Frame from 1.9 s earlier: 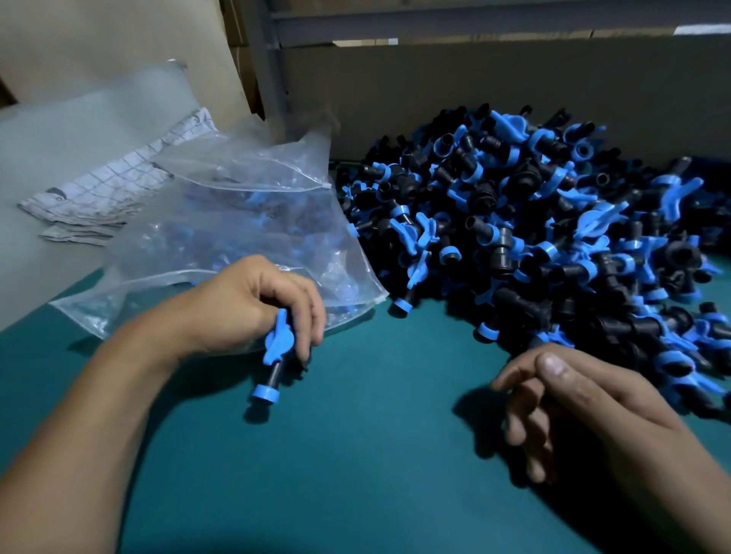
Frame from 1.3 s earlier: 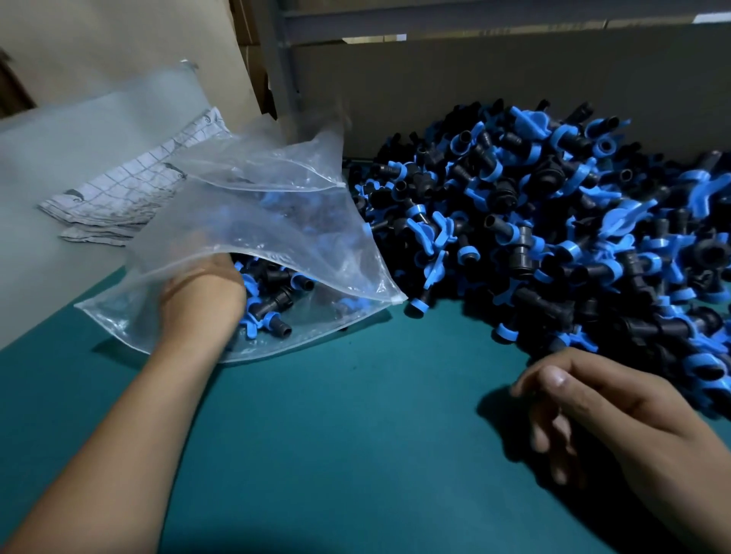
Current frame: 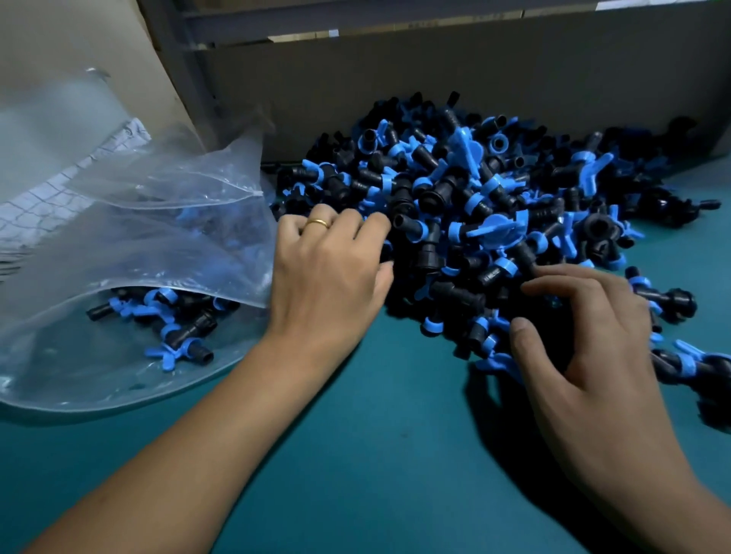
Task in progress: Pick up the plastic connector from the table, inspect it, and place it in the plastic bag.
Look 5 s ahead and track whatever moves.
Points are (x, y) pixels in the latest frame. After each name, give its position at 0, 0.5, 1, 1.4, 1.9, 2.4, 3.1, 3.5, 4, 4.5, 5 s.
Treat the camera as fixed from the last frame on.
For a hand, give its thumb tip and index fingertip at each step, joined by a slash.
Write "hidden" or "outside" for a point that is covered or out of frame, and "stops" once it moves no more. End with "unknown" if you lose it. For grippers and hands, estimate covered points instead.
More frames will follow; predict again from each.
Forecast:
black and blue valve connector: hidden (349, 221) (398, 291) (401, 359) (422, 355) (432, 342) (449, 368) (451, 381) (232, 382) (71, 345) (90, 339)
left hand: (377, 258)/(366, 234) (344, 212)/(344, 186) (366, 328)/(354, 305) (371, 336)/(362, 327) (396, 323)/(394, 338) (399, 360)/(394, 342) (403, 355)/(400, 377) (423, 418)/(417, 407) (211, 427)/(203, 428) (109, 346)/(60, 349) (361, 336)/(338, 308)
right hand: (518, 325)/(523, 293) (518, 325)/(523, 295) (495, 328)/(503, 287) (432, 378)/(416, 337) (468, 359)/(464, 352) (471, 365)/(480, 363) (501, 334)/(526, 336) (494, 337)/(522, 336) (482, 341)/(474, 343) (473, 349)/(463, 340) (468, 363)/(448, 348)

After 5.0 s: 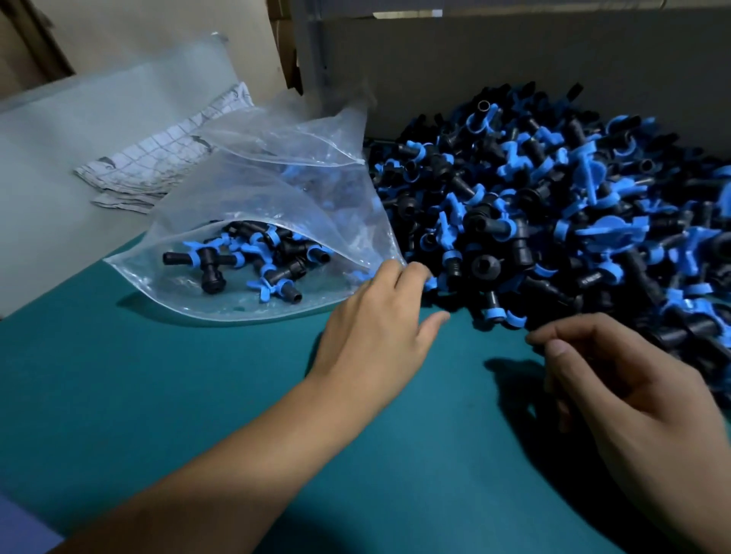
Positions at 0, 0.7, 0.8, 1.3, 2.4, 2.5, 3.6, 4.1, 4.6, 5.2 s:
black and blue valve connector: hidden (456, 309) (468, 294) (516, 319) (512, 330) (510, 340) (315, 241) (315, 234) (310, 258) (254, 254)
left hand: (442, 307)/(423, 277) (433, 300)/(423, 313) (438, 302)/(438, 306) (481, 349)/(474, 338) (467, 345)/(466, 336) (476, 357)/(464, 336) (372, 253)/(363, 241) (319, 276)/(309, 279) (296, 267)/(302, 283) (240, 267)/(234, 234)
right hand: (559, 348)/(535, 333) (549, 352)/(530, 332) (534, 342)/(535, 317) (543, 342)/(548, 337) (552, 355)/(552, 323) (555, 341)/(553, 321) (519, 384)/(501, 363) (532, 359)/(513, 349) (530, 364)/(508, 352) (531, 365)/(507, 356)

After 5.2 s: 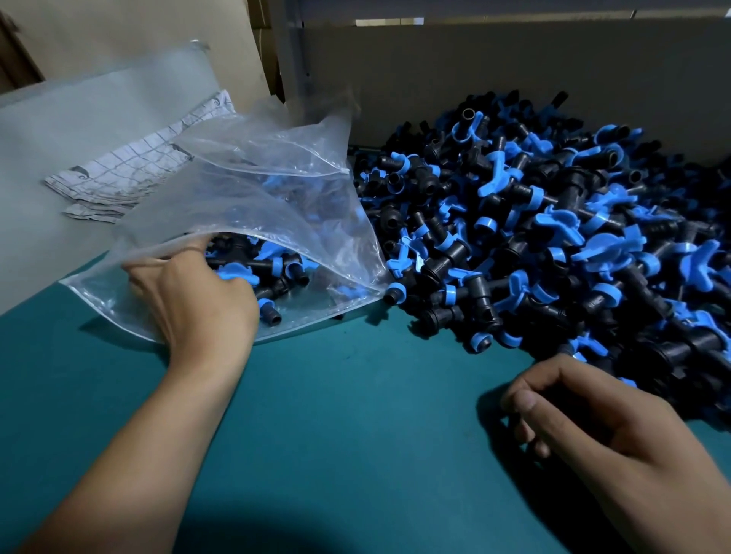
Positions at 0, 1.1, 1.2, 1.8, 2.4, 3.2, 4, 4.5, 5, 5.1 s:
black and blue valve connector: (232, 270) (244, 252) (218, 255) (231, 302) stops
black and blue valve connector: hidden hidden hidden hidden (386, 292) (388, 273) (480, 352) (491, 347) (492, 354) (500, 373)
left hand: (216, 285)/(210, 248) (269, 256)/(212, 259) (233, 255)/(186, 273) (434, 321)/(406, 287) (411, 305)/(388, 283) (374, 285)/(369, 283) (448, 357)/(441, 335) (449, 355)/(444, 332) (449, 377)/(440, 348) (457, 379)/(441, 374)
right hand: (536, 394)/(507, 379) (519, 401)/(504, 386) (519, 403)/(503, 387) (523, 405)/(503, 389) (521, 404)/(506, 391) (518, 403)/(505, 395) (537, 369)/(537, 362) (567, 365)/(546, 362) (574, 375)/(570, 356) (572, 353)/(560, 361)

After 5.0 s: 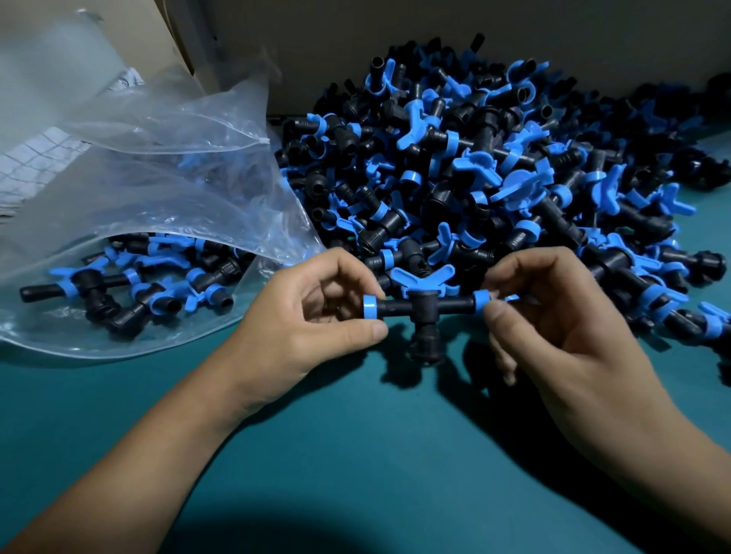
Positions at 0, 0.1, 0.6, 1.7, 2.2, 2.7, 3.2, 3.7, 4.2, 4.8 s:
black and blue valve connector: (424, 306) (434, 323) (346, 335) (146, 245) hidden hidden hidden hidden hidden hidden
black and blue valve connector: (388, 277) (388, 277) (388, 277) (388, 277) (388, 277) (380, 293) (411, 325) (439, 313) (436, 299) (430, 310)
left hand: (387, 335)/(374, 308) (392, 335)/(379, 334) (324, 283)/(300, 333) (160, 238)/(153, 250) (394, 313)/(379, 276) (380, 305)/(356, 291) (424, 326)/(399, 301) (414, 325)/(412, 243) (400, 311)/(397, 295) (394, 316)/(372, 332)
right hand: (496, 312)/(493, 295) (493, 291)/(486, 302) (490, 290)/(492, 323) (492, 310)/(475, 327) (497, 310)/(475, 332) (496, 312)/(477, 334) (443, 352)/(436, 316) (477, 308)/(478, 316) (494, 295)/(489, 343) (489, 287)/(493, 355)

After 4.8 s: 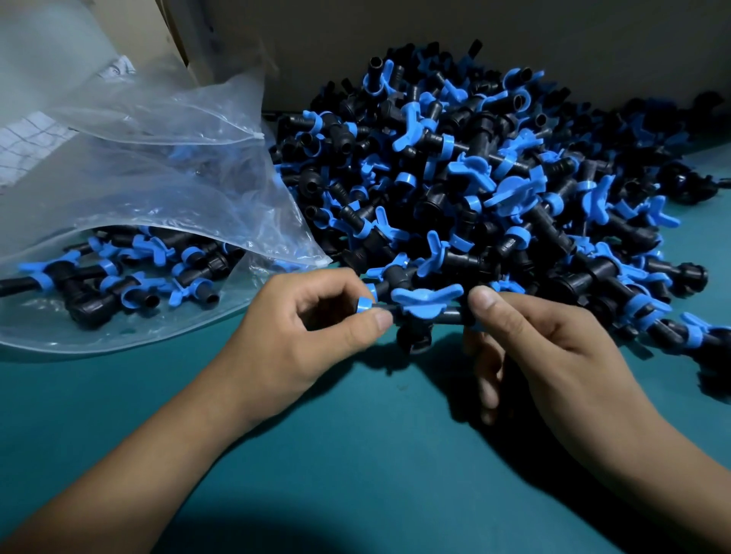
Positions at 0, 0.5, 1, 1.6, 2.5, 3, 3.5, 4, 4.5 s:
black and blue valve connector: (423, 312) (373, 368) (111, 268) (132, 257) stops
black and blue valve connector: (396, 278) (396, 278) (396, 278) (396, 278) (410, 300) (431, 299) (428, 303) (434, 318) (432, 310)
left hand: (386, 317)/(363, 333) (334, 398)/(314, 394) (95, 284)/(89, 284) (197, 273)/(177, 255) (390, 296)/(386, 279) (406, 309)/(397, 289) (388, 316)/(390, 291) (402, 298)/(379, 347) (395, 333)/(383, 308)
right hand: (481, 291)/(483, 359) (436, 343)/(430, 354) (445, 337)/(432, 304) (461, 329)/(444, 304) (440, 349)/(439, 290) (478, 292)/(463, 301) (460, 331)/(468, 304) (487, 287)/(523, 382) (464, 329)/(478, 312)

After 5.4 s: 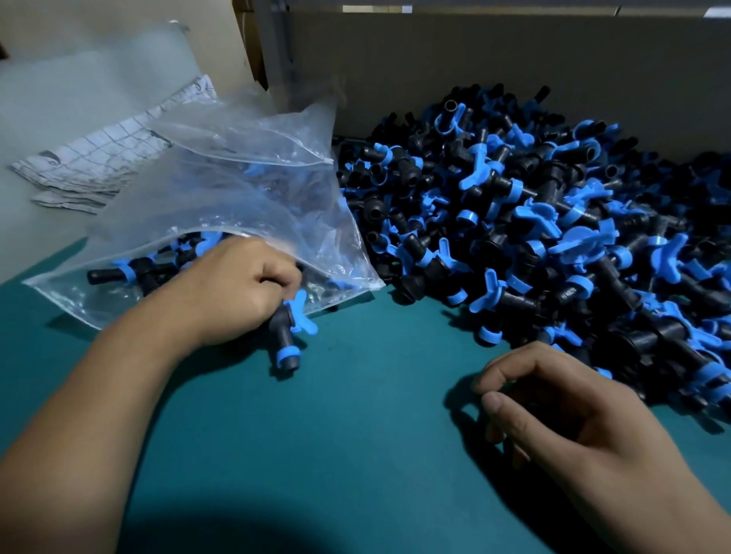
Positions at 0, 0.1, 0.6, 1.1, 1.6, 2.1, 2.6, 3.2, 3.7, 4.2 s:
black and blue valve connector: (278, 311) (281, 277) (247, 239) hidden hidden hidden hidden hidden hidden hidden
black and blue valve connector: (432, 273) (432, 273) (432, 273) (432, 273) (447, 287) (469, 317) (483, 343) (501, 317) (510, 317) (507, 317)
left hand: (267, 293)/(272, 301) (267, 268)/(269, 279) (232, 215)/(217, 256) (283, 223)/(268, 252) (472, 325)/(449, 311) (447, 303)/(431, 312) (463, 310)/(457, 322) (469, 327)/(458, 306) (462, 323)/(455, 305) (460, 324)/(454, 302)
right hand: (493, 405)/(481, 381) (496, 407)/(482, 381) (498, 407)/(481, 382) (509, 377)/(511, 374) (595, 345)/(602, 319) (599, 347)/(605, 325) (509, 372)/(510, 332) (556, 344)/(553, 313) (572, 329)/(567, 305) (569, 338)/(565, 304)

